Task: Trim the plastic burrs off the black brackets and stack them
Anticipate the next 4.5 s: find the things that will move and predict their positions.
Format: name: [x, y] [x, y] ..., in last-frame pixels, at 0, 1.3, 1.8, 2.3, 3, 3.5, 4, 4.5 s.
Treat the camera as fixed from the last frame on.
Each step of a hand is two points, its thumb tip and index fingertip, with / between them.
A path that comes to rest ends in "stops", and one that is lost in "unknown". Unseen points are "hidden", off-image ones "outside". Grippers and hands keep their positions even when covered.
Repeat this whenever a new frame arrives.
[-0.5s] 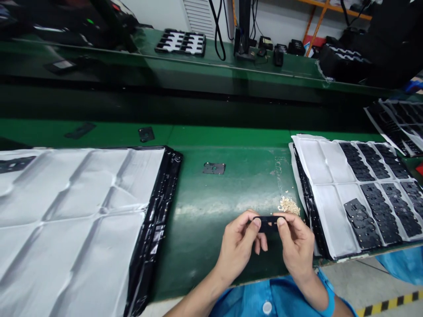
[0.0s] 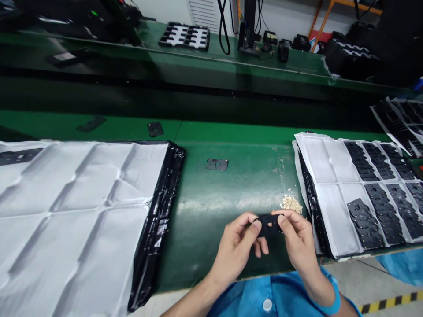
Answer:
black plastic bracket: [268, 225] [218, 167] stops
black plastic bracket: hidden outside outside [119, 195] [259, 222] [261, 220] [267, 218] [274, 213]
left hand: [266, 218]/[261, 233] [156, 160]/[158, 158] [28, 143]/[16, 134] [152, 183]/[142, 194] [260, 220]/[254, 236] [259, 222]/[255, 235] [262, 217]/[256, 230] [260, 206]/[260, 223]
right hand: [278, 215]/[271, 218] [263, 214]/[256, 204] unknown

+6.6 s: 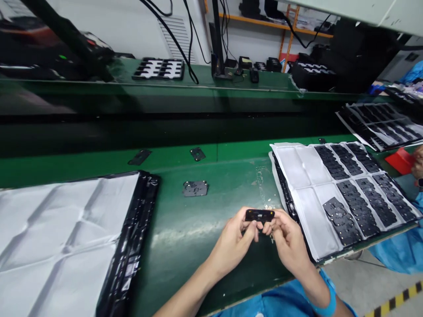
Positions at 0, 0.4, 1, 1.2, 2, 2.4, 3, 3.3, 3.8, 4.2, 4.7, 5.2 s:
black plastic bracket: [260, 216] [268, 219] [264, 223] [262, 225] [258, 230] [255, 231] [258, 227] [263, 221] [259, 227] [256, 228] [247, 231] [241, 233]
left hand: [258, 221]/[260, 222] [263, 216]/[266, 229] [258, 224]/[258, 236] [258, 227]/[256, 243] [247, 227]/[246, 249] [244, 226]/[244, 248] [242, 225]/[244, 231] [241, 231]/[248, 230] [249, 223]/[255, 229] [246, 222]/[251, 233] [238, 229]/[236, 241] [231, 230]/[229, 245]
right hand: [273, 225]/[262, 223] [275, 221]/[269, 212] [274, 220]/[267, 219] [273, 223]/[265, 223] [267, 224]/[264, 231] [264, 225]/[259, 231] [267, 224]/[261, 224] [273, 219]/[267, 219] [269, 224]/[263, 223] [266, 228]/[259, 228] [254, 223]/[251, 226] [249, 221]/[246, 232]

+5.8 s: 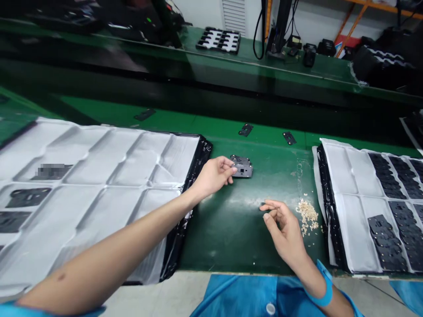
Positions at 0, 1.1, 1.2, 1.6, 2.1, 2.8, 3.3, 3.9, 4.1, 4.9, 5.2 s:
black plastic bracket: [53, 171] hidden hidden [261, 218] [277, 215] [283, 215] [294, 215] [296, 213] [301, 214] [299, 212] [311, 212]
right hand: [265, 214]/[263, 204] [256, 227]/[249, 226] [255, 226]/[250, 219] [268, 217]/[263, 226] [284, 211]/[274, 214] [287, 213]/[278, 216] [295, 213]/[287, 218] [299, 220]/[289, 213] [303, 219]/[295, 209] [299, 218]/[292, 219] [312, 216]/[305, 216]

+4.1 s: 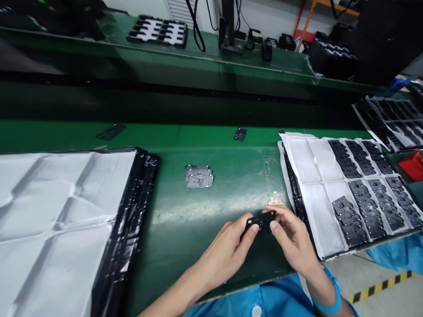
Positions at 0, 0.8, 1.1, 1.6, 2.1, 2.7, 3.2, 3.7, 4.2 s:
black plastic bracket: [261, 221] [259, 220] [272, 216] [276, 217] [275, 218] [275, 219] [274, 221] [273, 224] [274, 220]
left hand: [257, 225]/[250, 240] [247, 217]/[243, 235] [258, 223]/[257, 231] [271, 208]/[278, 220] [266, 210]/[274, 222] [267, 210]/[274, 224] [267, 212]/[271, 227] [265, 213]/[269, 231] [262, 224]/[267, 230]
right hand: [271, 222]/[263, 212] [266, 222]/[260, 225] [280, 217]/[274, 217] [284, 220]/[277, 217] [283, 221]/[276, 220] [281, 222]/[273, 219] [280, 225]/[274, 220] [280, 225]/[273, 226] [283, 220]/[277, 220]

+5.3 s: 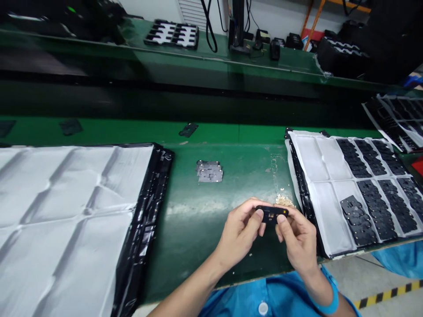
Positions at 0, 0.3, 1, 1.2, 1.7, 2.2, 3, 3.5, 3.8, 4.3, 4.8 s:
black plastic bracket: [272, 214] [270, 216] [267, 225] [265, 225] [252, 231] [236, 232] [229, 230] [229, 232] [228, 235] [231, 230] [209, 191]
left hand: [264, 209]/[272, 211] [261, 207]/[270, 214] [259, 218]/[266, 225] [256, 221]/[264, 226] [243, 226]/[254, 231] [224, 224]/[236, 231] [219, 224]/[224, 231] [218, 223]/[218, 234] [216, 228]/[220, 234] [220, 227]/[217, 237] [205, 191]/[203, 187]
right hand: [279, 215]/[272, 211] [278, 219]/[269, 211] [278, 218]/[269, 221] [275, 215]/[269, 223] [262, 218]/[258, 226] [242, 221]/[239, 230] [231, 236]/[228, 217] [236, 237]/[226, 216] [237, 243]/[222, 222] [238, 233]/[233, 213] [245, 226]/[238, 210]

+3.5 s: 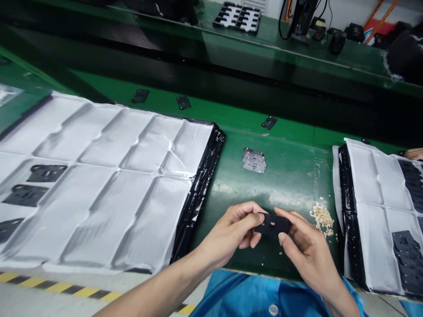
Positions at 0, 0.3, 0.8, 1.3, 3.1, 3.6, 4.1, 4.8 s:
black plastic bracket: [272, 225] [272, 228] [275, 225] [255, 179] [254, 168] stops
black plastic bracket: [46, 173] [46, 173] [46, 173] [46, 173] outside [186, 218] [312, 231] [295, 224]
left hand: [269, 215]/[265, 225] [267, 220]/[266, 225] [274, 221]/[263, 227] [253, 180]/[251, 174] [16, 149]/[13, 179] unknown
right hand: [280, 233]/[272, 209] [279, 239]/[269, 214] [283, 230]/[275, 208] [284, 224]/[278, 206] [282, 231]/[273, 222] [265, 244]/[263, 218] [314, 226]/[298, 222] [308, 218]/[295, 221]

